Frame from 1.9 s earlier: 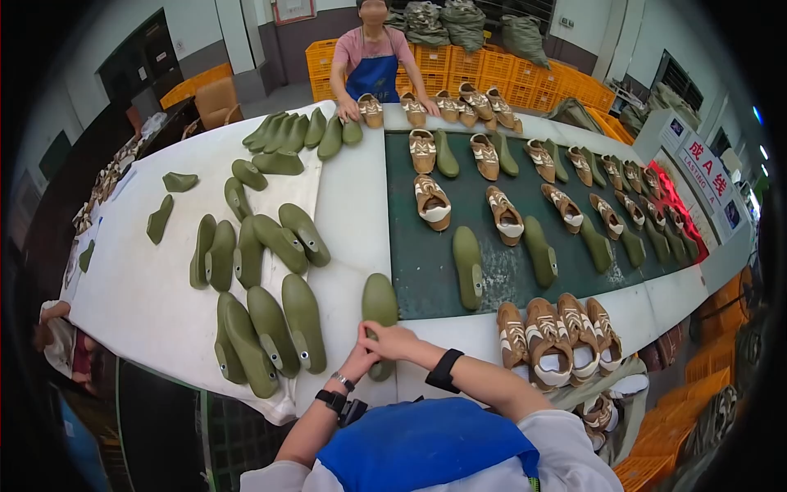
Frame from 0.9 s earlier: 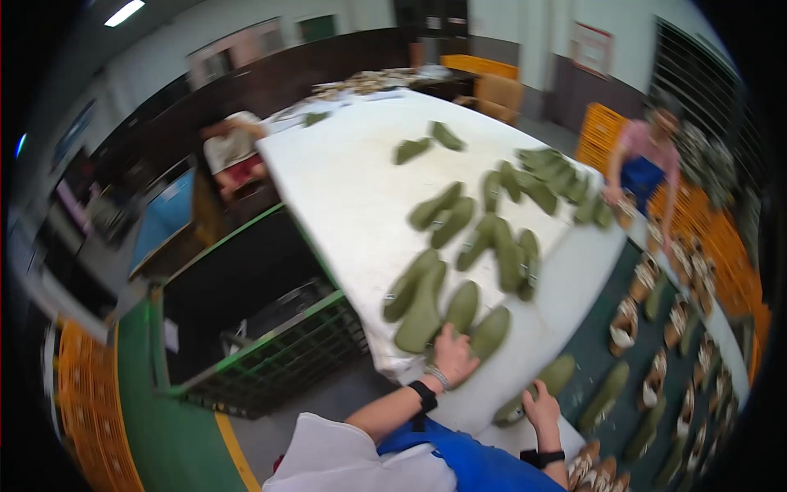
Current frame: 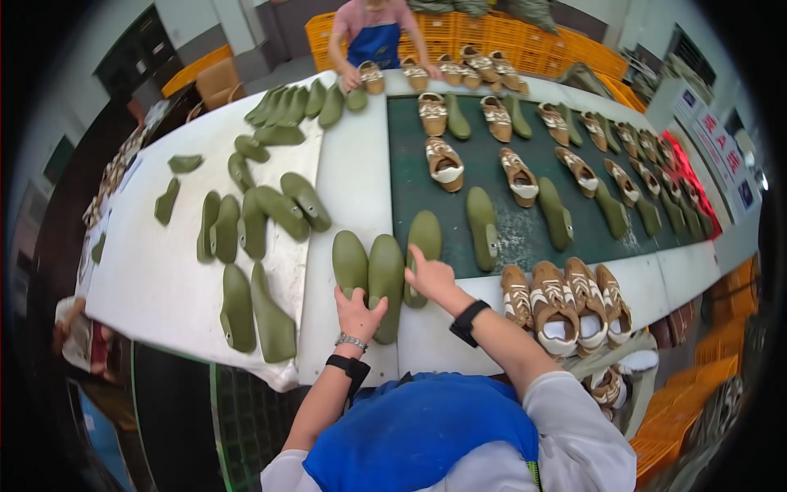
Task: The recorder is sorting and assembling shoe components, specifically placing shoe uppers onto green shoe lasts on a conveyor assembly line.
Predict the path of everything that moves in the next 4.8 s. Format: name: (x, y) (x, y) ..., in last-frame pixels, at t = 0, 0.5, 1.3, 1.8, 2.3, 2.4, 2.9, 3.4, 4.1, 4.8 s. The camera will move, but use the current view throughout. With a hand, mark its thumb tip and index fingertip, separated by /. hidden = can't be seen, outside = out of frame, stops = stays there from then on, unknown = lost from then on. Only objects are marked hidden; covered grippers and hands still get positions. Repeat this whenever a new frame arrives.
green shoe last: (423, 255) (419, 236) (438, 235) stops
green shoe last: (385, 285) (395, 282) (398, 276) stops
green shoe last: (272, 316) (273, 305) (332, 292) (335, 284) stops
green shoe last: (237, 307) (237, 307) (237, 307) (253, 305) (307, 296) stops
green shoe last: (306, 200) (306, 200) (306, 200) (306, 200) (306, 200) (305, 202) (326, 204) (347, 199) stops
green shoe last: (283, 213) (283, 213) (283, 213) (283, 213) (283, 213) (276, 210) (300, 198) (322, 186) stops
green shoe last: (253, 223) (253, 223) (253, 223) (253, 223) (253, 223) (253, 223) (253, 223) (252, 218) (300, 211) (300, 211)
pair of green shoe lasts: (218, 228) (218, 228) (218, 228) (218, 228) (218, 228) (218, 228) (218, 228) (218, 228) (219, 222) (247, 239)
left hand: (385, 303)/(363, 294) (295, 325)/(269, 297) (337, 312)/(327, 294) (259, 318)/(244, 312) (311, 231)/(279, 215) (316, 208)/(282, 195) (323, 221)/(312, 200) (276, 211)/(256, 193) (240, 215)/(222, 210) (249, 248)/(232, 228)
right hand: (406, 272)/(414, 246) (417, 249)/(419, 228) (360, 305)/(369, 275) (367, 306)/(374, 278) (370, 306)/(380, 279) (370, 307)/(381, 284) (373, 311)/(385, 293) (376, 312)/(386, 294) (378, 314)/(389, 297) (378, 316)/(390, 299)

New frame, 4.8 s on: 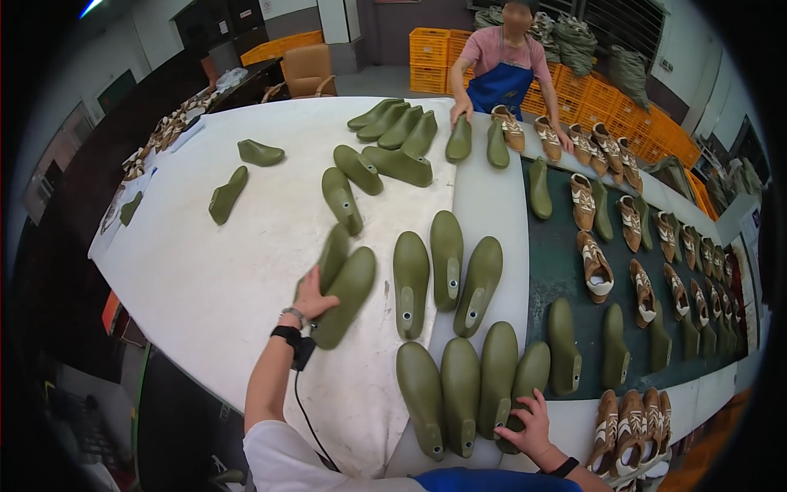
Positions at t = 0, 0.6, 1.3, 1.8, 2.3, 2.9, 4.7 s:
green shoe last: (528, 387) (528, 387) (528, 387) (528, 387) (528, 387) (541, 410) (570, 426)
green shoe last: (497, 378) (497, 378) (497, 378) (497, 378) (510, 374) (521, 400) (548, 417)
pair of green shoe lasts: (336, 288) (360, 303) (399, 333) stops
left hand: (336, 301)/(315, 264) (361, 308)/(338, 284) (576, 472)/(594, 453) (553, 459)/(572, 444) (518, 418)/(504, 381) (530, 443)/(519, 425) (579, 468)/(596, 446)
right hand: (497, 431)/(514, 416) (514, 424)/(531, 395) (613, 478)/(629, 463) (626, 469)/(637, 456) outside (669, 454)/(673, 445) unknown

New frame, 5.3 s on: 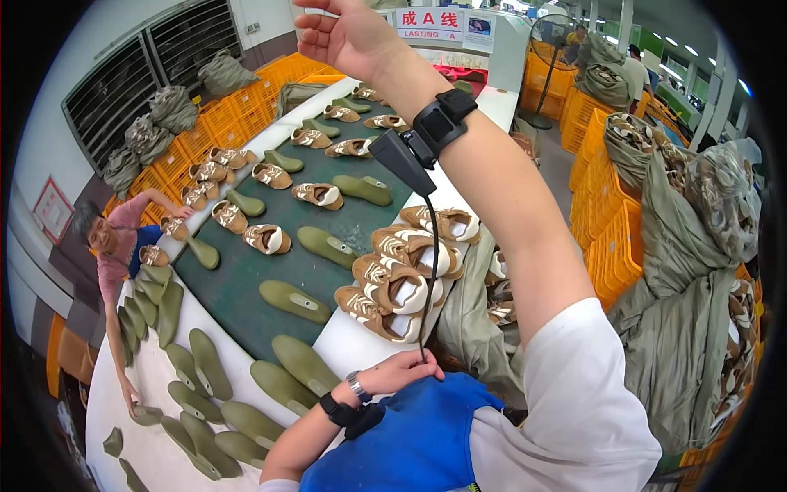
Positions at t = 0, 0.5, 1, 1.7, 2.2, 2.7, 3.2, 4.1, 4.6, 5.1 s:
left hand: (435, 362)/(439, 370) (374, 369)/(386, 376) (351, 379)/(347, 369) (334, 397)/(312, 392) (327, 398)/(308, 390) (372, 368)/(369, 346) (514, 361)/(519, 349) (508, 477)/(486, 463) (500, 454)/(475, 449) (504, 443)/(475, 442)
right hand: outside/(296, 10) (383, 322)/(380, 319) (409, 347)/(402, 334) (383, 370)/(368, 363) (397, 333)/(381, 327) (460, 59)/(453, 59) unknown

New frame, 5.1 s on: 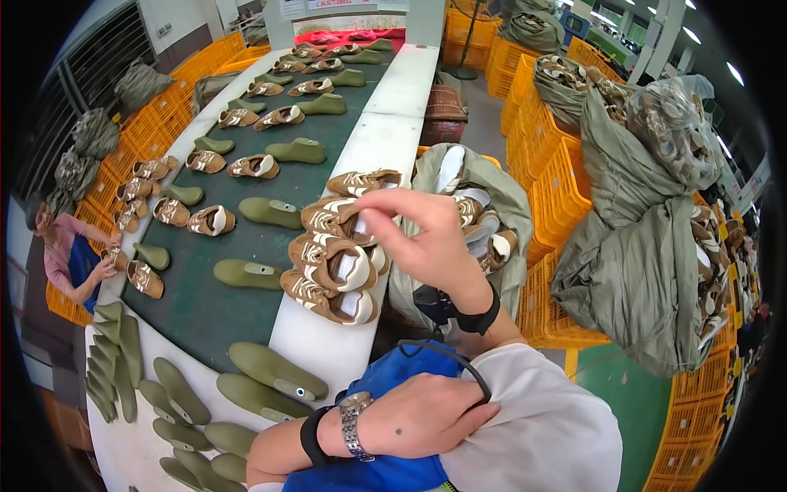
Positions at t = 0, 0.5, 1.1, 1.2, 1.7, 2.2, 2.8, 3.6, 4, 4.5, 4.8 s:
green shoe last: (278, 370) (278, 370) (257, 359) (234, 340) (225, 325) (222, 324) (230, 305) stops
brown and white shoe upper: (330, 261) (330, 261) (330, 261) (330, 261) (330, 261) (330, 261) (329, 258) (265, 266) (259, 372) (271, 356) (287, 369)
left hand: (495, 409)/(463, 413) (273, 401)/(258, 394) (296, 404)/(268, 401) (292, 402)/(268, 397) (291, 406)/(269, 400) (288, 410)/(267, 404) unknown
right hand: (365, 225)/(358, 213) (331, 352)/(312, 343) (285, 381)/(263, 364) (257, 352)/(237, 333) (263, 346)/(242, 323) (263, 344)/(252, 334) (363, 288)/(354, 275) (324, 227)/(308, 240) (276, 305)/(278, 324) (283, 302)/(295, 323) (288, 342)/(305, 346)

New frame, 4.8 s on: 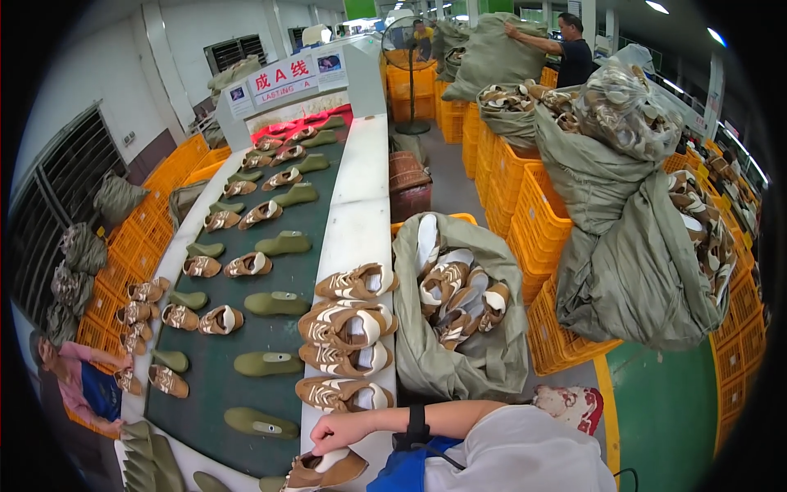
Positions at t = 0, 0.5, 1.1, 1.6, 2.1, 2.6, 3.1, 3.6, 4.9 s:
green shoe last: (261, 422) (261, 422) (261, 422) (261, 422) (261, 422) (261, 422) (261, 422) (243, 435) (237, 434)
brown and white shoe upper: (322, 471) outside (298, 485) (317, 466) (311, 464) (220, 404) (211, 373) (211, 373) (195, 381)
left hand: outside/(274, 488) outside outside (328, 491)/(315, 487) (328, 491)/(316, 489) outside/(318, 488) outside/(323, 490) outside/(321, 491) outside/(312, 491)
right hand: (316, 453)/(332, 451) (346, 491)/(301, 470) (343, 486)/(300, 465) (367, 467)/(362, 455) (358, 465)/(351, 455) (254, 400)/(247, 392) (249, 386)/(236, 371) (275, 438)/(254, 426) (205, 355)/(210, 367)

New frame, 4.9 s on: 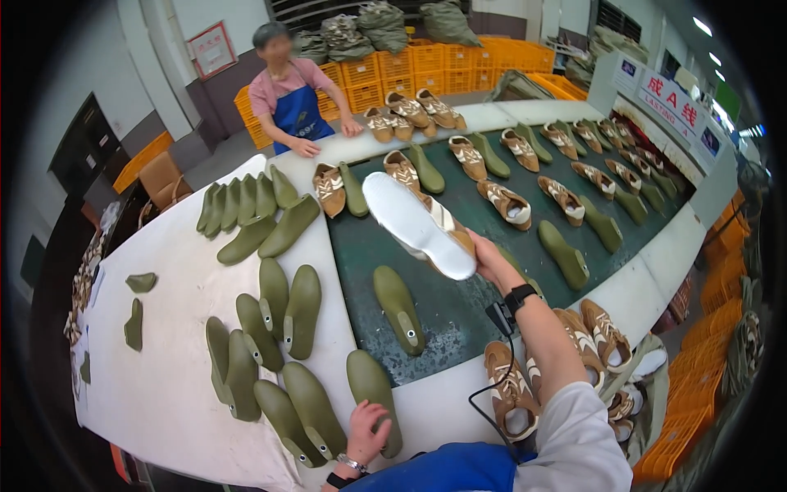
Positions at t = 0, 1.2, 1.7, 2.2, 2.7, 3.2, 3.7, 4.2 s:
brown and white shoe upper: (421, 225) (446, 244) (445, 236) stops
brown and white shoe upper: (510, 390) (510, 390) (510, 390) (503, 387) (427, 383) (376, 325) (349, 281) (349, 281)
left hand: (387, 423)/(385, 412) (391, 420)/(380, 401) (384, 412)/(377, 398) (376, 408)/(371, 396) (383, 410)/(376, 398) (389, 421)/(387, 411) (385, 420)/(383, 412) (391, 411)/(387, 400)
right hand: (466, 229)/(454, 239) (454, 267)/(448, 251) (441, 337)/(427, 326) (515, 447)/(513, 432) (437, 425)/(437, 400) (387, 339)/(382, 319) (369, 368)/(359, 356) (396, 412)/(383, 392)

